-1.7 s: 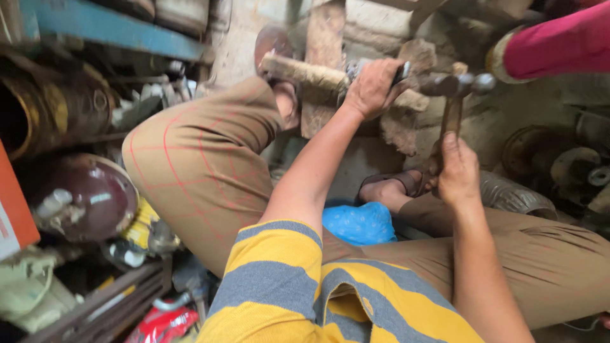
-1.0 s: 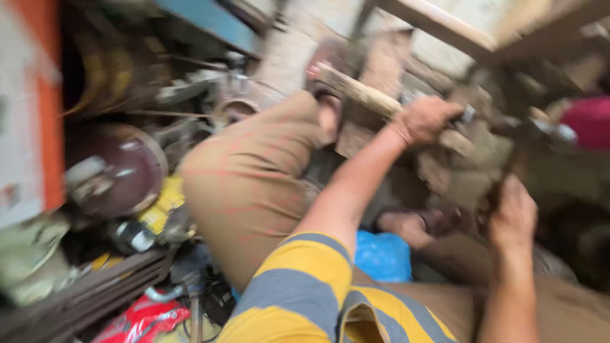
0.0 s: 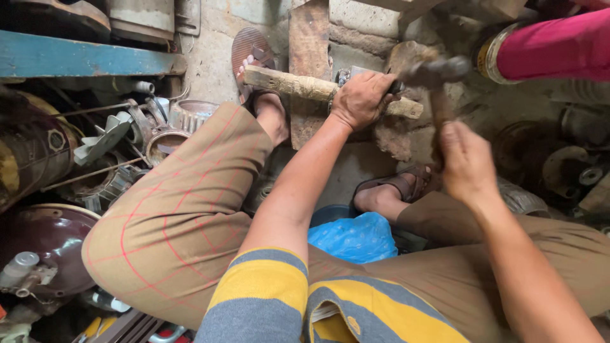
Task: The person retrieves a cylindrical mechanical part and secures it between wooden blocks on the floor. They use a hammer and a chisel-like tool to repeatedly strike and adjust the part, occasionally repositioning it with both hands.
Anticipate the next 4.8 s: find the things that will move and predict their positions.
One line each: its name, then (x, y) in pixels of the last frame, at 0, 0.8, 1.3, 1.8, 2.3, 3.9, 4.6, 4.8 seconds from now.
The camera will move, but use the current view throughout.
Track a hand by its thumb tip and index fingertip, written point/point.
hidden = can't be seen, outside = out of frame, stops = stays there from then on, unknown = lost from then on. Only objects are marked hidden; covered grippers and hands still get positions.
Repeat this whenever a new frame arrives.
ball-peen hammer: (438, 95) (442, 108) (442, 93) (463, 92) (487, 83) (466, 135) stops
cylindrical metal motor stator: (356, 82) (355, 82) (357, 80) (357, 80) (359, 80) (359, 101) stops
flat metal chisel blade: (395, 87) (396, 87) (396, 88) (394, 90) (395, 94) (379, 118) (372, 118) (336, 156)
left hand: (393, 96)/(396, 74) (390, 97)/(393, 77) (390, 96)/(396, 76) (388, 96)/(394, 77) (391, 100)/(396, 81) (355, 115)/(375, 80) (362, 102)/(383, 78) (362, 103)/(385, 69)
right hand: (453, 127)/(449, 144) (442, 129)/(441, 137) (460, 129)/(455, 150) (466, 128)/(465, 141) (481, 131)/(475, 138) (373, 119)/(381, 108) (353, 150)/(357, 141) (341, 174)/(339, 164)

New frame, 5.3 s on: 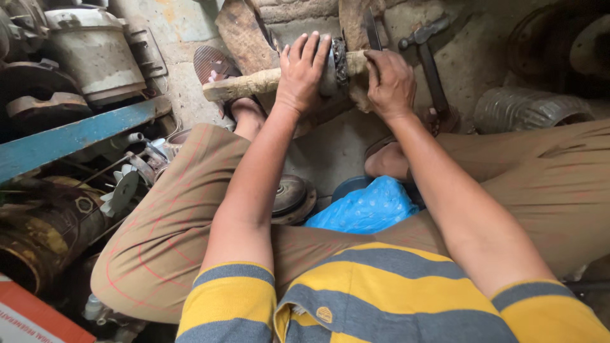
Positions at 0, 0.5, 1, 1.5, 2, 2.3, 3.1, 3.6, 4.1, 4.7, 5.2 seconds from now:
ball-peen hammer: (428, 65) (428, 65) (428, 65) (428, 65) (428, 65) (428, 65) (428, 65) (428, 65) (419, 46) (533, 64) (460, 51)
cylindrical metal motor stator: (325, 66) (324, 66) (326, 68) (327, 76) (327, 71) (326, 69) (327, 71) (316, 63) (322, 55) stops
rough wooden stick: (273, 81) (269, 82) (276, 87) (279, 89) (279, 87) (280, 87) (277, 89) (285, 85) (289, 78) stops
flat metal chisel blade: (372, 32) (367, 30) (367, 30) (375, 36) (363, 80) (356, 79) (352, 65) (348, 64) (361, 56) stops
left hand: (329, 84)/(330, 24) (316, 91)/(324, 28) (323, 63)/(330, 34) (328, 71)/(333, 46) (328, 73)/(334, 47) (328, 72)/(334, 45) (341, 89)/(330, 46) (347, 73)/(345, 48) (355, 66)/(348, 43) stops
right hand: (366, 61)/(366, 47) (355, 73)/(360, 43) (358, 77)/(357, 47) (368, 54)/(372, 40) (360, 81)/(360, 71) (359, 80)/(359, 72) (347, 72)/(349, 54) (364, 45)/(368, 26) (414, 44)/(428, 46) (475, 113)/(466, 109) (425, 92)/(428, 78)

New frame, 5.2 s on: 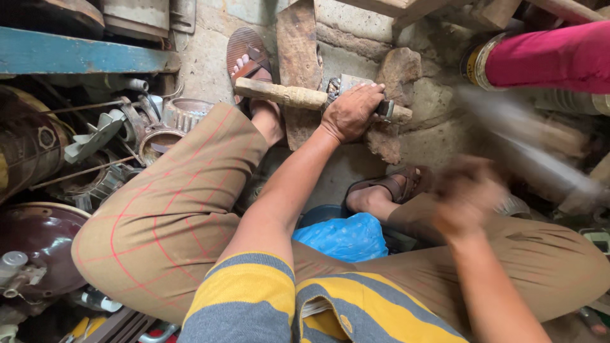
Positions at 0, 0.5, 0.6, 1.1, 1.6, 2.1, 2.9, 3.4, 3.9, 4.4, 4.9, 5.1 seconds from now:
ball-peen hammer: (510, 152) (418, 128) (436, 119) (490, 102) (537, 88) (481, 105) (420, 123) (446, 115) (415, 130) (430, 131) (423, 138) (423, 138)
cylindrical metal motor stator: (351, 92) (350, 92) (351, 91) (350, 91) (350, 91) (350, 93) (350, 91) (350, 93) (349, 93) (354, 102) stops
flat metal chisel blade: (386, 109) (382, 104) (386, 101) (385, 105) (385, 105) (385, 103) (383, 101) (385, 106) (383, 106) (371, 105) (372, 104) (369, 120)
left hand: (376, 113)/(382, 95) (371, 107)/(379, 92) (372, 109)/(378, 92) (373, 108)/(378, 93) (372, 111)/(377, 93) (374, 112)/(378, 94) (374, 112)/(378, 92) (374, 114)/(380, 94) (372, 114)/(377, 93) (345, 136)/(365, 75) (340, 119)/(369, 71) (341, 119)/(370, 72)
right hand: (455, 167)/(451, 155) (442, 153)/(445, 151) (444, 152)/(451, 154) (478, 161)/(477, 159) (494, 161)/(489, 157) (516, 176)/(506, 168) (434, 153)/(441, 156) (445, 147)/(450, 152) (411, 151)/(412, 160) (417, 128)/(437, 128) (370, 107)/(377, 97) (371, 135)/(377, 122)

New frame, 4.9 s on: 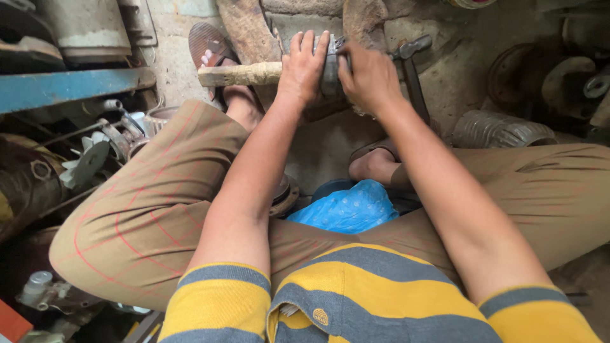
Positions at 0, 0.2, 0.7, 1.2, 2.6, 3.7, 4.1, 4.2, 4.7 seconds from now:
flat metal chisel blade: (343, 55) (346, 75) (375, 34) (357, 56) (454, 63) (393, 7) stops
right hand: (332, 57)/(336, 44) (344, 88)/(346, 71) (362, 58)/(361, 43) (338, 64)/(350, 52) (442, 52)/(444, 53) (338, 80)/(336, 55) (343, 86)/(339, 60) (343, 85)/(339, 61) (341, 78)/(340, 58)

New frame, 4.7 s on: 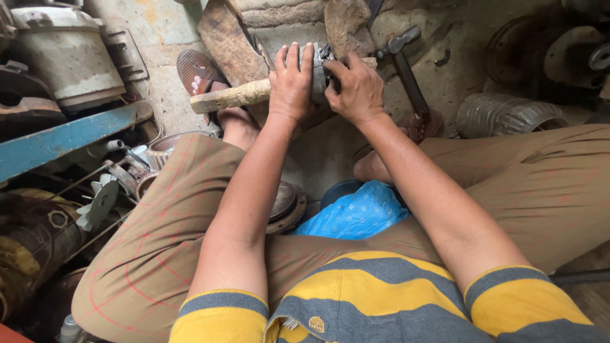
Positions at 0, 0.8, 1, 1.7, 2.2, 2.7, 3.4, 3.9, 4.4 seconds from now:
rough wooden stick: (266, 90) (265, 90) (264, 88) (261, 80) (262, 81) (259, 80) (253, 93) (261, 99) (265, 96)
left hand: (315, 95)/(311, 33) (312, 99)/(310, 35) (310, 99)/(307, 38) (304, 85)/(303, 35) (306, 90)/(303, 38) (311, 95)/(304, 35) (304, 107)/(298, 42) (301, 88)/(302, 46) (330, 101)/(309, 47)
right hand: (331, 83)/(327, 64) (326, 76)/(337, 59) (322, 75)/(332, 61) (325, 80)/(319, 60) (323, 75)/(322, 54) (323, 69)/(335, 49) (346, 84)/(338, 60) (354, 69)/(357, 46) (360, 8)/(385, 6)

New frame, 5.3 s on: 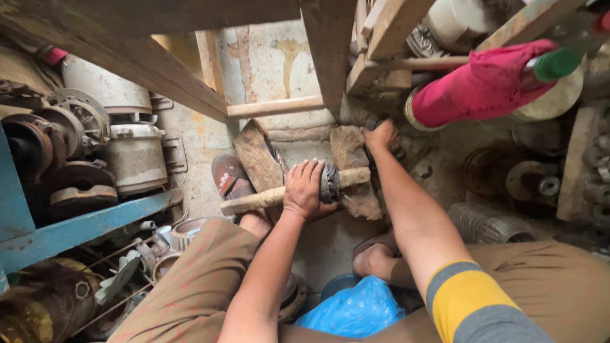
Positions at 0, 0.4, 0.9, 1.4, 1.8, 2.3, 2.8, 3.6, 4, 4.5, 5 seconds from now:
ball-peen hammer: (398, 154) (398, 154) (398, 154) (398, 154) (398, 154) (398, 154) (398, 154) (395, 174) (397, 176) (417, 172) (451, 163)
flat metal chisel blade: (373, 124) (385, 127) (364, 163) (353, 183) (349, 181) (346, 183) (338, 178) (335, 181) (338, 175) (344, 169) (343, 169)
left hand: (335, 203)/(320, 161) (336, 204)/(321, 161) (340, 204)/(323, 158) (336, 203)/(322, 161) (337, 204)/(322, 161) (337, 201)/(322, 161) (333, 187)/(332, 163) (335, 186)/(332, 167) (341, 181)/(337, 164) (345, 177)/(339, 160) (345, 178)/(338, 160)
right hand: (355, 122)/(387, 114) (378, 119)/(385, 115) (365, 162)/(359, 155) (347, 176)/(352, 170) (344, 176)/(348, 170) (339, 178)/(343, 171) (330, 175)/(338, 172) (382, 167)/(405, 158) (392, 169)/(401, 175) (425, 215)/(417, 216) (443, 222)/(429, 215)

